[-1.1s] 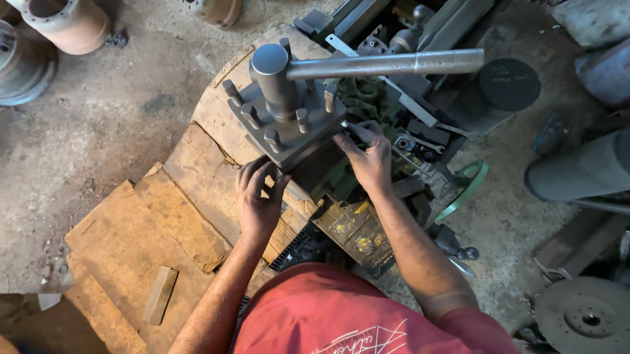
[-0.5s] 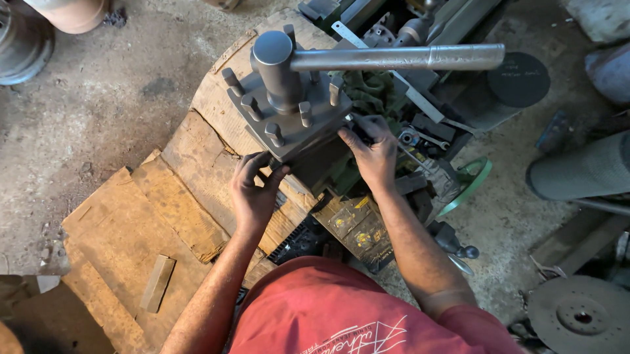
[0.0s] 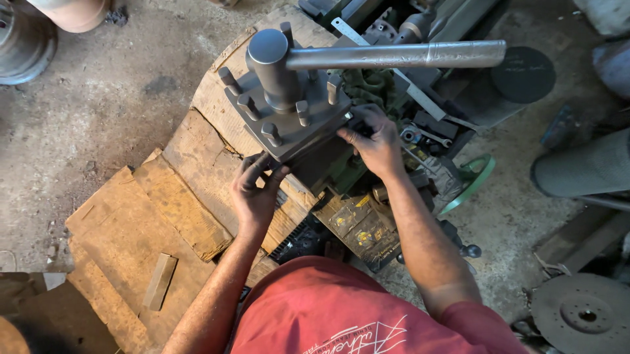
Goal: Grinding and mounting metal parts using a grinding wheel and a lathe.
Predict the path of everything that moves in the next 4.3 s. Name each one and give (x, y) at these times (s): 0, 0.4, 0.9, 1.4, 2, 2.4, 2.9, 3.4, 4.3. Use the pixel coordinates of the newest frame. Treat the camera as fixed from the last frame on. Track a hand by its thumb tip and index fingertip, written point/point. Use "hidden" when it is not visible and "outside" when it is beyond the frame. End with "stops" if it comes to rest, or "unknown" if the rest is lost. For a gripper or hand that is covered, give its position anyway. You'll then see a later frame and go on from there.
flat rectangular metal bar: (159, 281) (159, 281) (159, 281) (159, 281) (165, 274) (175, 266) (320, 196) (346, 181) (381, 131)
left hand: (287, 170)/(272, 153) (289, 169)/(274, 155) (275, 170)/(266, 152) (290, 172)/(270, 152) (182, 283)/(158, 281) (178, 265)/(166, 267) (303, 209)/(303, 199) (312, 166)/(324, 172) (289, 169)/(273, 156)
right hand: (337, 132)/(343, 113) (339, 127)/(343, 115) (342, 126)/(341, 113) (346, 123)/(349, 109) (363, 123)/(375, 97) (350, 120)/(358, 96) (339, 201)/(332, 167) (371, 166)/(350, 153) (388, 129)/(397, 112)

